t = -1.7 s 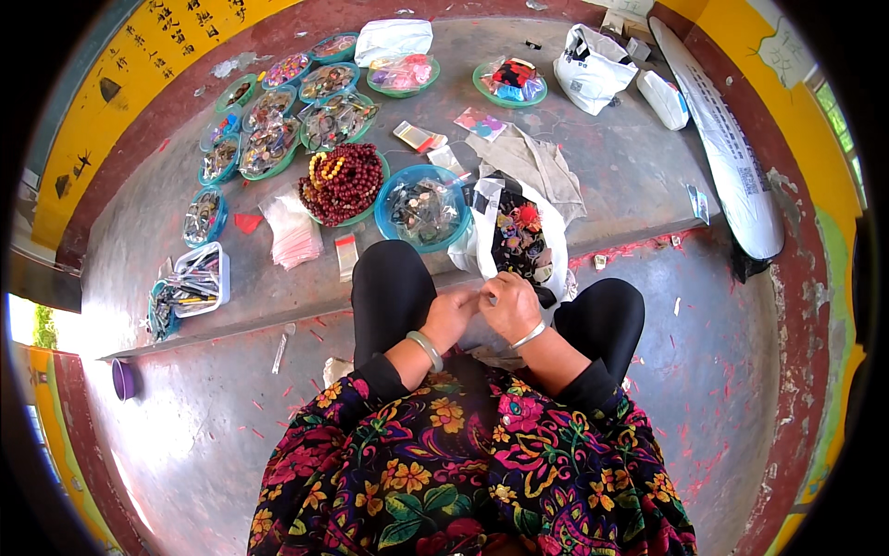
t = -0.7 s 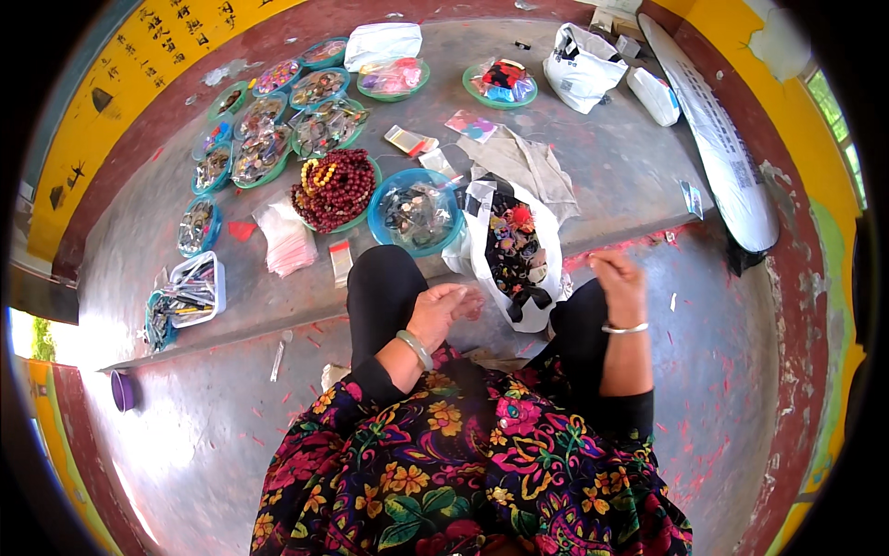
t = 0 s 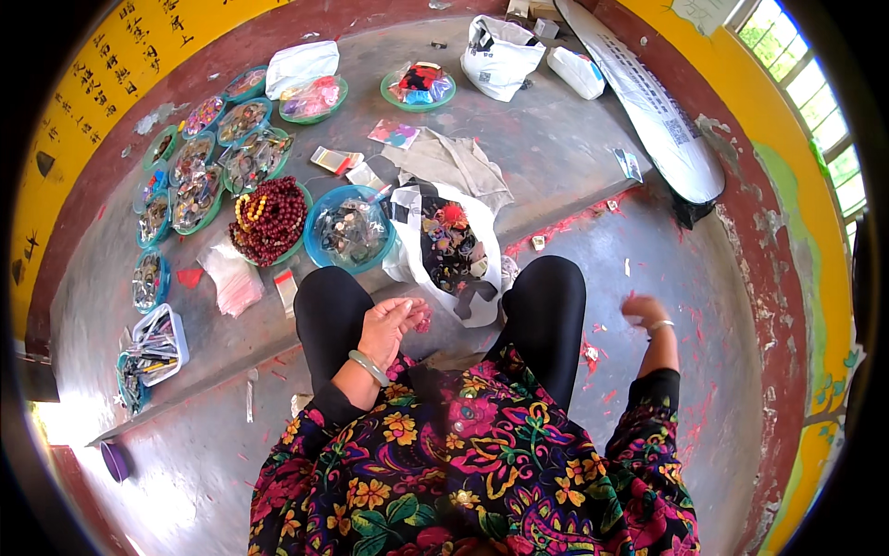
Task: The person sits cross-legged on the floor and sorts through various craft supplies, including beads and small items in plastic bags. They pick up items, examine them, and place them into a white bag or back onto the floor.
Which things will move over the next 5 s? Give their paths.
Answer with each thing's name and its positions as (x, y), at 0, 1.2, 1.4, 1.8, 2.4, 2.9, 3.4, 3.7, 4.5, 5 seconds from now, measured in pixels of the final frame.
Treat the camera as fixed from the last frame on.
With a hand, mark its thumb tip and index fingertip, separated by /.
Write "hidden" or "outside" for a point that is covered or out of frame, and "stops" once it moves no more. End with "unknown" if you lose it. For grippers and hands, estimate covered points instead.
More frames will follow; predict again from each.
small clear bag with red pendant: (418, 317) (437, 320) (436, 323) (443, 330) (443, 329) (434, 322) (433, 323) (434, 323) (444, 327) (442, 327)
left hand: (405, 304)/(416, 303) (422, 308)/(430, 303) (423, 310)/(429, 306) (416, 308)/(427, 305) (417, 310)/(428, 304) (421, 307)/(429, 301) (423, 310)/(429, 307) (421, 311)/(429, 308) (432, 325)/(431, 320) (422, 319)/(424, 319)
right hand: (627, 317)/(631, 310) (442, 305)/(441, 302) (442, 306)/(440, 303) (446, 313)/(435, 306) (450, 309)/(436, 307) (439, 310)/(439, 302) (443, 312)/(441, 308) (445, 313)/(445, 310) stops

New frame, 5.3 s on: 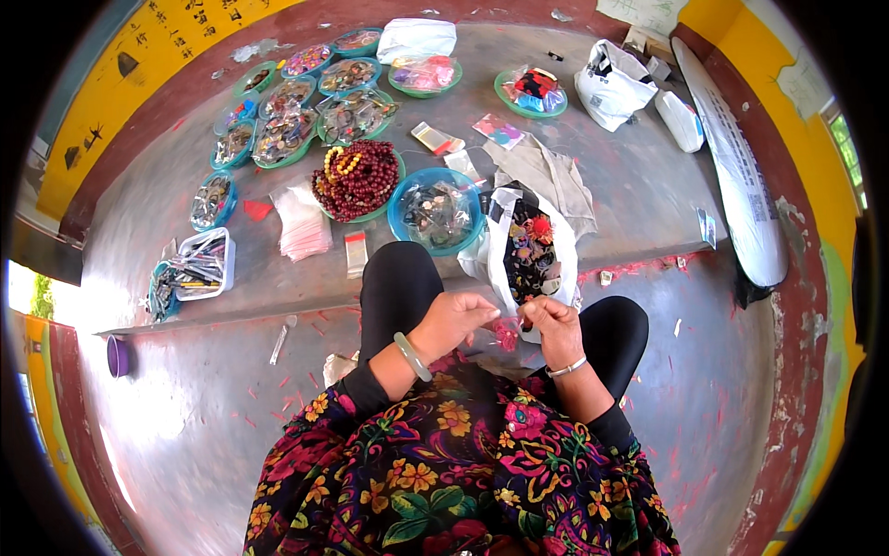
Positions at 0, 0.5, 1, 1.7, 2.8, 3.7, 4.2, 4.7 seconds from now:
small clear bag with red pendant: (506, 331) (508, 327) (435, 219) (435, 203) stops
left hand: (493, 311)/(494, 317) (492, 310)/(495, 313) (413, 212)/(416, 208) (346, 270)/(341, 276) (357, 282)/(354, 283) (353, 274)/(354, 283) (353, 287)/(354, 286) (353, 290)/(349, 290)

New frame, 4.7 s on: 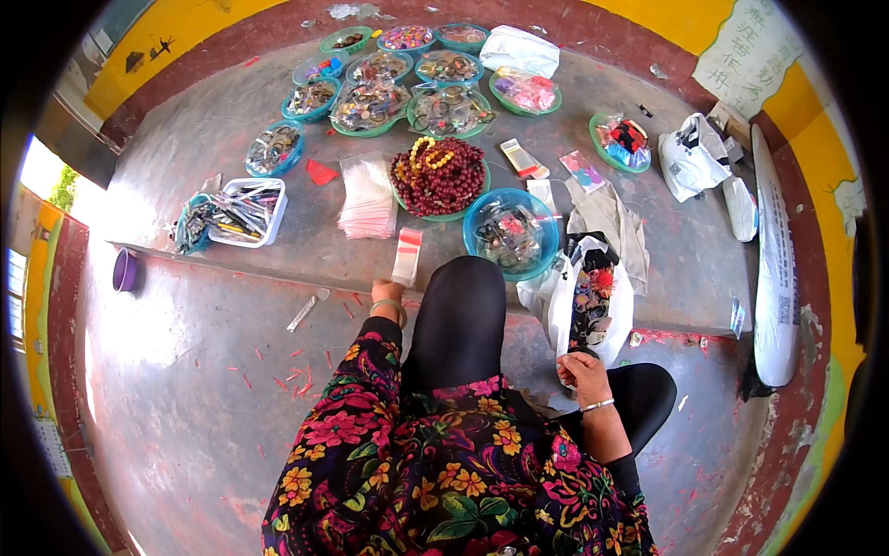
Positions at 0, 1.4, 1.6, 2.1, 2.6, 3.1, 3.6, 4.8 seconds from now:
bundle of red-topped clear bags: (407, 257) (522, 313) (545, 332) (559, 345) (555, 338) (485, 345) (448, 362) (451, 363)
left hand: (399, 282)/(394, 281) (531, 325)/(535, 315) (553, 345)/(556, 335) (530, 320)/(537, 321) (529, 319)/(536, 318) (447, 322)/(457, 318) (406, 347)/(409, 351) (560, 361)/(557, 365)
right hand: (567, 357)/(561, 362) (572, 358)/(555, 349) (567, 357)/(561, 358) (584, 352)/(587, 352) (583, 354)/(580, 352) (586, 353)/(583, 354) (586, 352)/(579, 356) (572, 369)/(567, 362)

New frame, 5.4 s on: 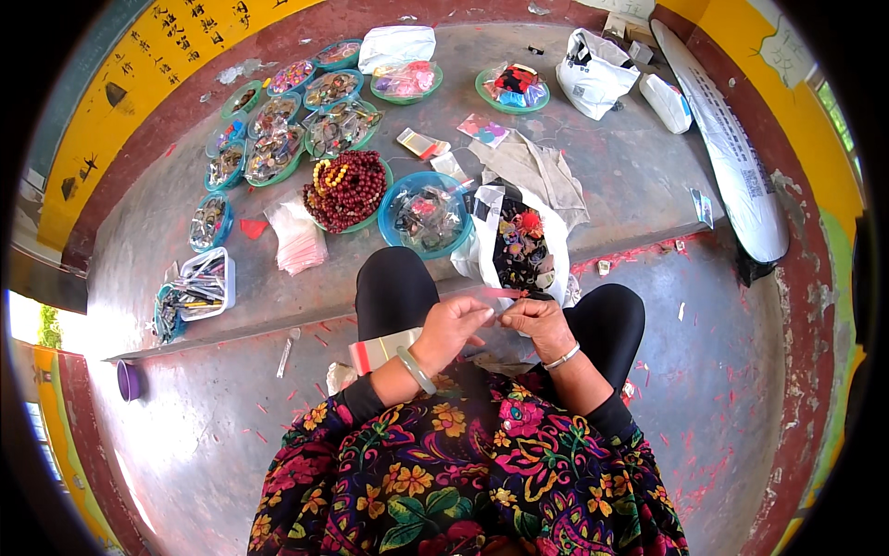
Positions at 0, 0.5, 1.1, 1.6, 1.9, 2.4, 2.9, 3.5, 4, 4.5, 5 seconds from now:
single red-topped clear bag: (500, 304) (503, 306) (499, 309) (500, 307) (500, 306) (500, 305) (504, 308) (500, 315) stops
left hand: (487, 311)/(491, 312) (489, 316)/(494, 311) (490, 318)/(495, 315) (490, 318)/(492, 320) (489, 318)/(489, 320) (489, 315)/(487, 318) (486, 310)/(488, 298) (491, 326)/(490, 318) (496, 328)/(496, 324) (487, 323)/(489, 317) (481, 332)/(488, 319)

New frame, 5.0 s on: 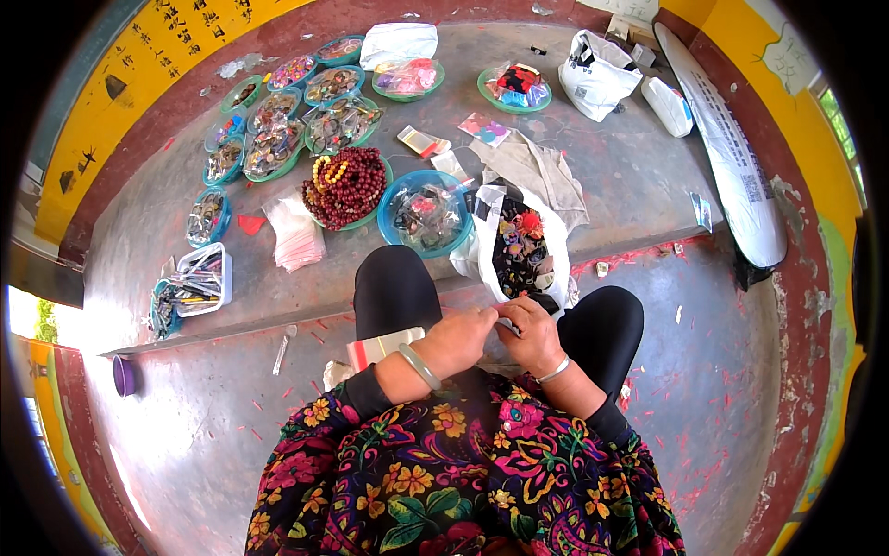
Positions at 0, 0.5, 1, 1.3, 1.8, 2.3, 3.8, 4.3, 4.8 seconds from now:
single red-topped clear bag: (500, 321) (509, 322) (494, 326) (496, 326) (494, 332) (494, 334) stops
left hand: (480, 332)/(487, 320) (485, 337)/(499, 320) (489, 334)/(495, 320) (489, 337)/(496, 324) (495, 340)/(495, 334) (494, 345)/(497, 334) (492, 349)/(493, 342) (494, 352)/(493, 337) (485, 350)/(489, 333)
right hand: (503, 326)/(500, 311) (500, 335)/(499, 316) (499, 336)/(496, 323) (496, 337)/(495, 325) (498, 338)/(496, 325) (497, 335)/(495, 326) (497, 341)/(496, 337) stops

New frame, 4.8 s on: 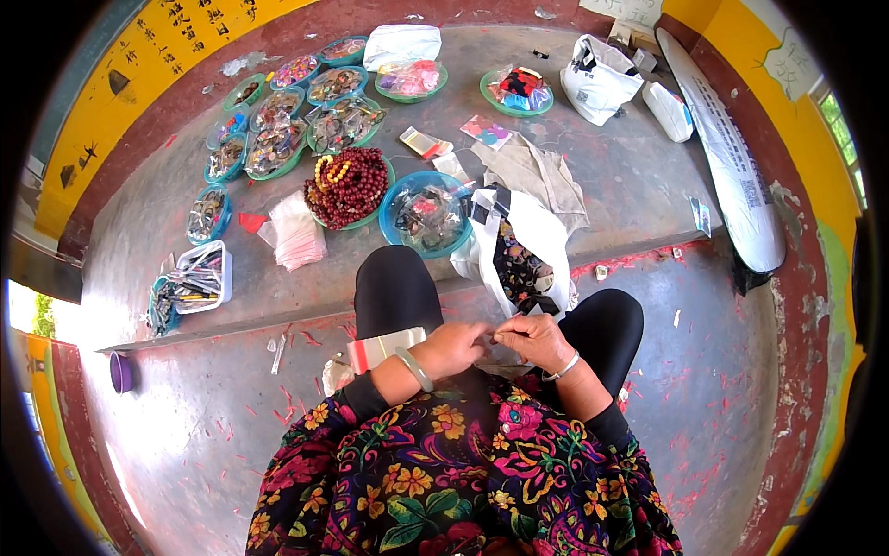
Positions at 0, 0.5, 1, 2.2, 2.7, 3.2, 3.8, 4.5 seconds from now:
single red-topped clear bag: (490, 339) (490, 340) (491, 333) (471, 306) stops
left hand: (485, 350)/(489, 334) (487, 359)/(490, 341) (481, 345)/(484, 337) (476, 315)/(483, 308) (461, 307)/(474, 300) (465, 312)/(476, 308) (466, 318)/(478, 315) (472, 319)/(484, 315)
right hand: (499, 338)/(497, 337) (500, 336)/(496, 337) (505, 329)/(500, 328) (495, 334)/(490, 314) (519, 283)/(513, 271) (550, 240)/(561, 212) (518, 257)/(521, 255) (527, 254)/(522, 256)

